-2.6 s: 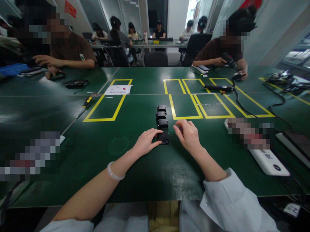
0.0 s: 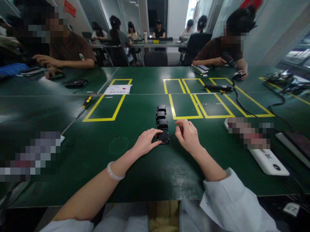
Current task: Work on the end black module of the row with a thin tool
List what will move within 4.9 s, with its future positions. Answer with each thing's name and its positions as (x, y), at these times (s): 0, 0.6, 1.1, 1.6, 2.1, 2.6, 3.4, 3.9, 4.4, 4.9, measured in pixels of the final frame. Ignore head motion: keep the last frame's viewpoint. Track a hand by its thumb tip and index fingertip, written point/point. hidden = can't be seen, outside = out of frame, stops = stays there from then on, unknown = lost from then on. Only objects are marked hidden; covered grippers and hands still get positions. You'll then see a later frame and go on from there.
right hand: (177, 127)/(175, 125) (178, 128)/(175, 125) (178, 128)/(176, 124) (172, 130)/(172, 131) (172, 129)/(171, 128) (174, 127)/(174, 124) (177, 126)/(178, 127) stops

